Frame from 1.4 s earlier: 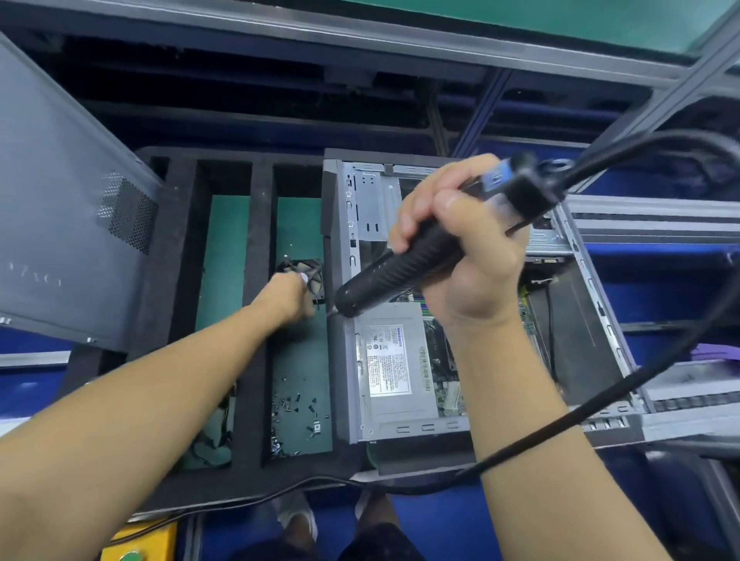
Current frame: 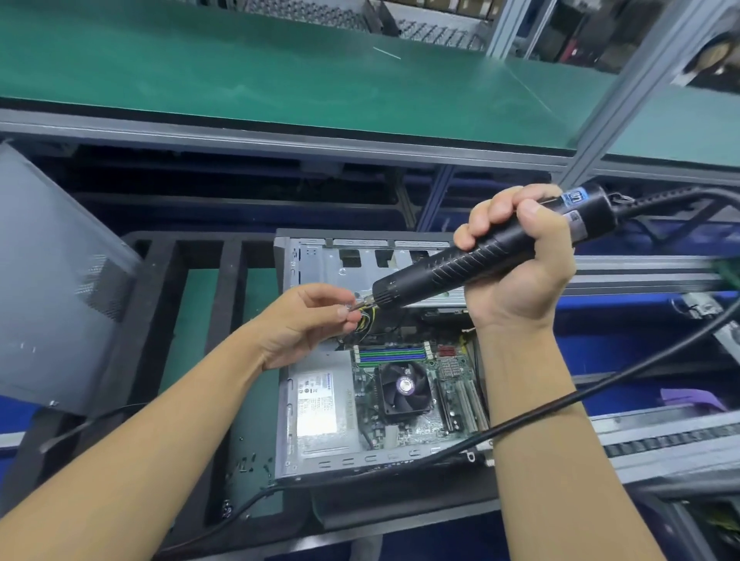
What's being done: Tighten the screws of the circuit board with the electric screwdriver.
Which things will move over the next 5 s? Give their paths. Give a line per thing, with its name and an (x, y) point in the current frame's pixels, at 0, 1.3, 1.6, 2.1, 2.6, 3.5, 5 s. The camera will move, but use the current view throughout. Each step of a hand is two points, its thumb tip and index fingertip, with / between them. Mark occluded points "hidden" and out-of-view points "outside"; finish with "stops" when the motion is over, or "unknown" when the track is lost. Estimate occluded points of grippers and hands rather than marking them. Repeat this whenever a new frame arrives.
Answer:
black electric screwdriver: (491, 252) (501, 242) (496, 247) (511, 244) (597, 221) (537, 202) (515, 200)
small silver screw: (351, 308) (367, 309) (366, 312) (386, 307) (497, 268) (483, 251) (478, 254)
left hand: (353, 317)/(354, 301) (366, 314)/(377, 297) (369, 314)/(377, 301) (385, 307)/(394, 296) (455, 313)/(454, 338) (455, 297)/(446, 314) (455, 298)/(448, 314)
right hand: (508, 205)/(514, 206) (506, 204)/(514, 201) (495, 212)/(504, 205) (508, 213)/(518, 204) (589, 196)/(601, 191) (523, 186)/(531, 180) (497, 181)/(501, 179)

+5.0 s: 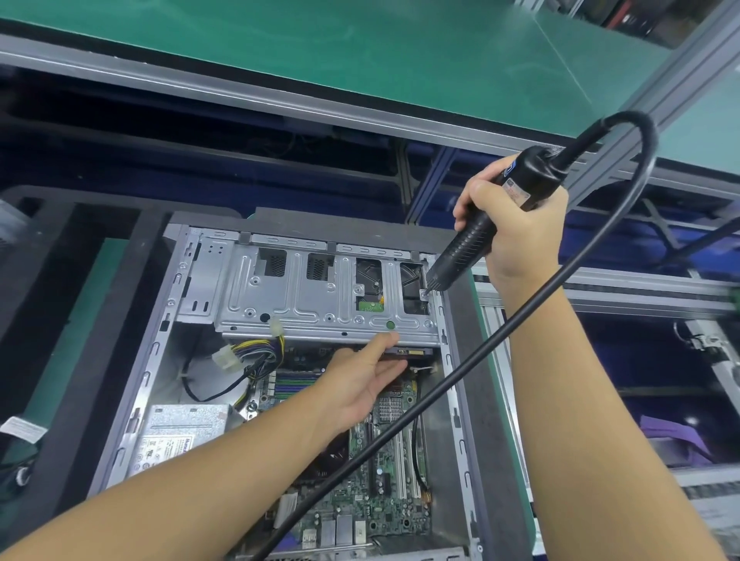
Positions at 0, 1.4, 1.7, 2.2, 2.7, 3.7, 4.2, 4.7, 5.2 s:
black electric screwdriver: (490, 222) (73, 356) (115, 387) (136, 393) (5, 364) outside outside (281, 382) (514, 268)
small silver screw: hidden hidden hidden hidden (167, 361) (130, 360) (180, 351) (292, 336) (383, 314)
left hand: (401, 333)/(395, 346) (114, 416)/(128, 417) (127, 415)/(150, 411) (133, 428)/(149, 431) (79, 396)/(87, 389) outside (23, 399)/(69, 405) (234, 386)/(251, 363) (368, 316)/(363, 326)
right hand: (469, 188)/(472, 187) (71, 287)/(36, 295) (104, 324)/(97, 328) (128, 333)/(117, 338) outside outside outside (287, 295)/(276, 294) (501, 215)/(516, 215)

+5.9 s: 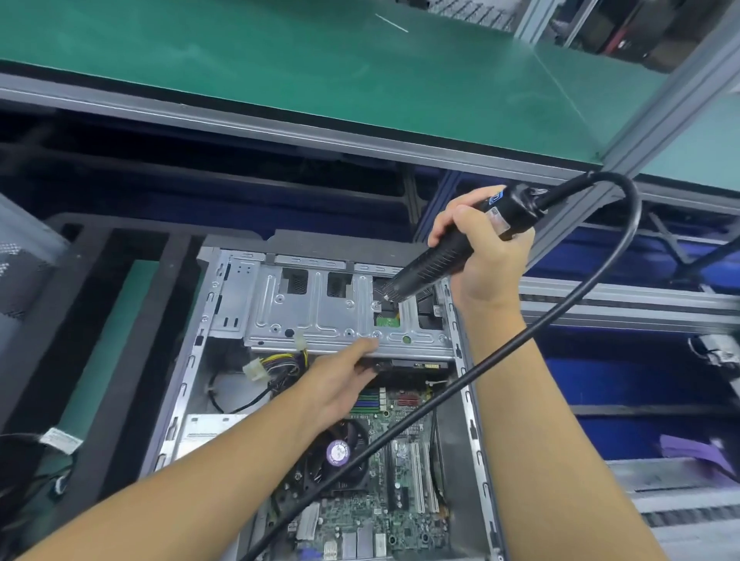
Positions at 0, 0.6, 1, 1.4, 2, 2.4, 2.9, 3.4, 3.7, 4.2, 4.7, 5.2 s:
black electric screwdriver: (460, 243) (442, 237) (416, 225) (415, 223) (414, 227) (432, 207) (473, 264) (521, 404) (534, 539) (225, 537) (12, 502) outside
left hand: (381, 345)/(384, 348) (383, 342)/(381, 347) (382, 343)/(380, 345) (379, 344)/(378, 343) (380, 343)/(380, 345) (384, 342)/(383, 346) (384, 354)/(367, 356) (390, 361)/(381, 369) (373, 389)/(378, 396) (253, 371)/(299, 448) outside outside
right hand: (448, 213)/(456, 207) (427, 207)/(432, 202) (394, 201)/(395, 201) (389, 201)/(390, 202) (392, 205)/(390, 205) (408, 182)/(411, 170) (452, 229)/(461, 221) (505, 342)/(520, 338) (536, 442)/(549, 460) (208, 436)/(187, 463) outside outside

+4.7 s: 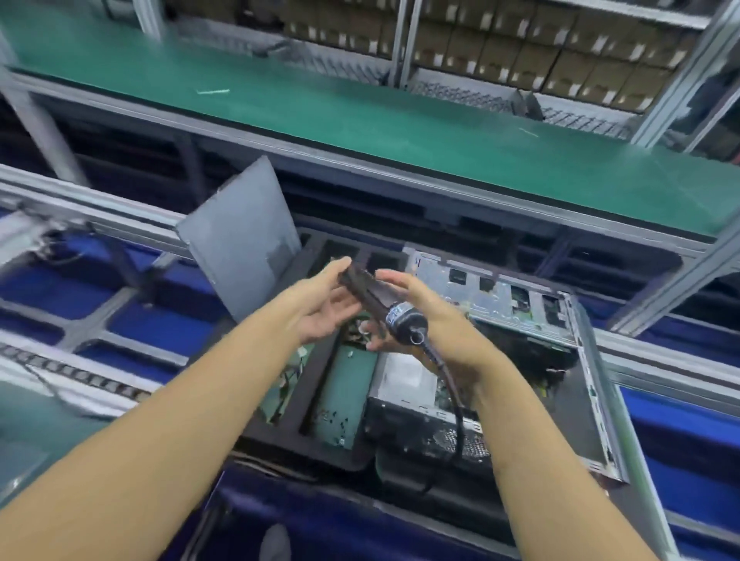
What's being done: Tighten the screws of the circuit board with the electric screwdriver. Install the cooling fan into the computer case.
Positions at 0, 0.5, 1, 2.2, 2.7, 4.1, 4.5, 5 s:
black electric screwdriver: (382, 303) (293, 369) (178, 424) (93, 486) (62, 508) hidden hidden hidden
left hand: (353, 262)/(361, 274) (313, 317)/(317, 332) (204, 380)/(212, 374) (106, 451)/(96, 457) (86, 471)/(59, 473) (288, 328)/(292, 329) (313, 314)/(316, 312) (303, 318)/(309, 314)
right hand: (380, 328)/(373, 281) (276, 374)/(294, 360) (154, 429)/(190, 394) (80, 500)/(100, 480) (70, 515)/(101, 473) (357, 352)/(362, 340) (360, 351)/(369, 340) (362, 350)/(358, 349)

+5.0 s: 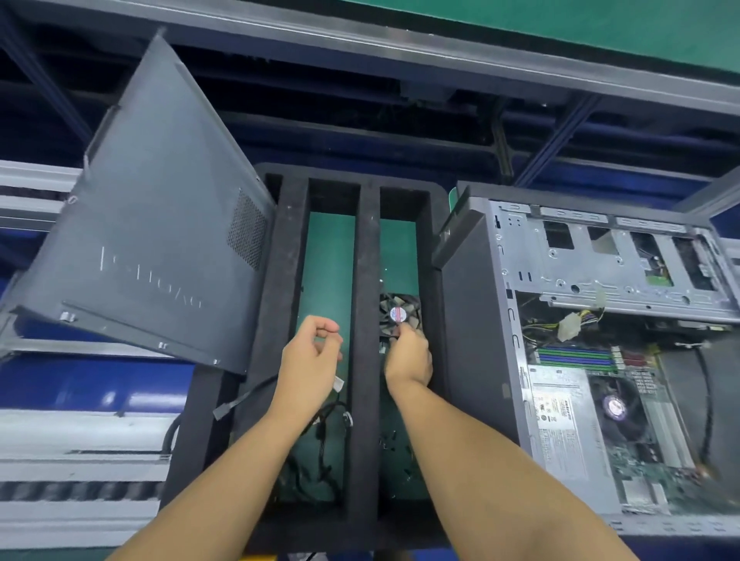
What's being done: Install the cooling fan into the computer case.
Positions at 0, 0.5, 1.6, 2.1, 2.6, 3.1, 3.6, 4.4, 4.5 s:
black square cooling fan: (399, 315) (403, 299) (648, 328) (681, 341) (688, 390) (710, 466) (667, 484) (652, 468) (646, 464)
left hand: (330, 339)/(339, 334) (332, 321)/(334, 305) (596, 339)/(600, 340) (655, 383)/(647, 367) (677, 411)/(607, 394) (684, 466)/(672, 418) (624, 476)/(617, 489) (643, 421)/(644, 436) (666, 408)/(652, 410)
right hand: (409, 343)/(400, 339) (425, 324)/(420, 319) (728, 398)/(715, 395) (719, 388)/(709, 377) (724, 383)/outside (739, 453)/(739, 432) (677, 475)/(688, 490) (679, 425)/(646, 417) (680, 412)/(662, 414)

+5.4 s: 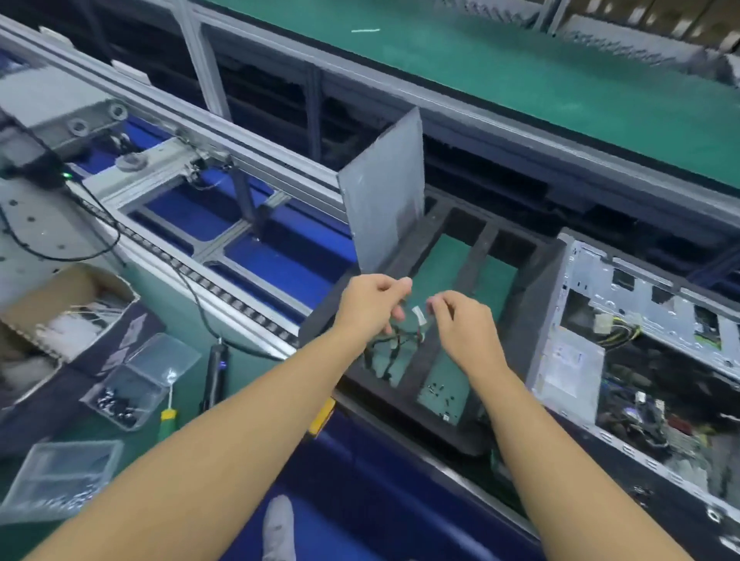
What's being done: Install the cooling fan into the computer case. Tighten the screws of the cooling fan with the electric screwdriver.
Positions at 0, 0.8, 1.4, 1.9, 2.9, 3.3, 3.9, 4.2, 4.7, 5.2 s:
black electric screwdriver: (215, 384) (204, 394) (262, 336) (453, 368) (482, 336) (510, 322) (532, 323) stops
left hand: (405, 279)/(410, 296) (225, 382)/(207, 384) (295, 315)/(292, 316) (433, 327)/(433, 342) (445, 363)/(449, 364) (438, 363)/(436, 370) (447, 362)/(451, 368) (443, 345)/(440, 352) (430, 376)/(422, 392) (444, 360)/(443, 370)
right hand: (438, 299)/(431, 321) (241, 372)/(236, 365) (258, 348)/(280, 312) (434, 372)/(447, 346) (475, 339)/(484, 332) (500, 325)/(511, 318) (518, 328)/(522, 319) (520, 328)/(522, 318) (516, 327)/(515, 321) (517, 328)/(514, 323)

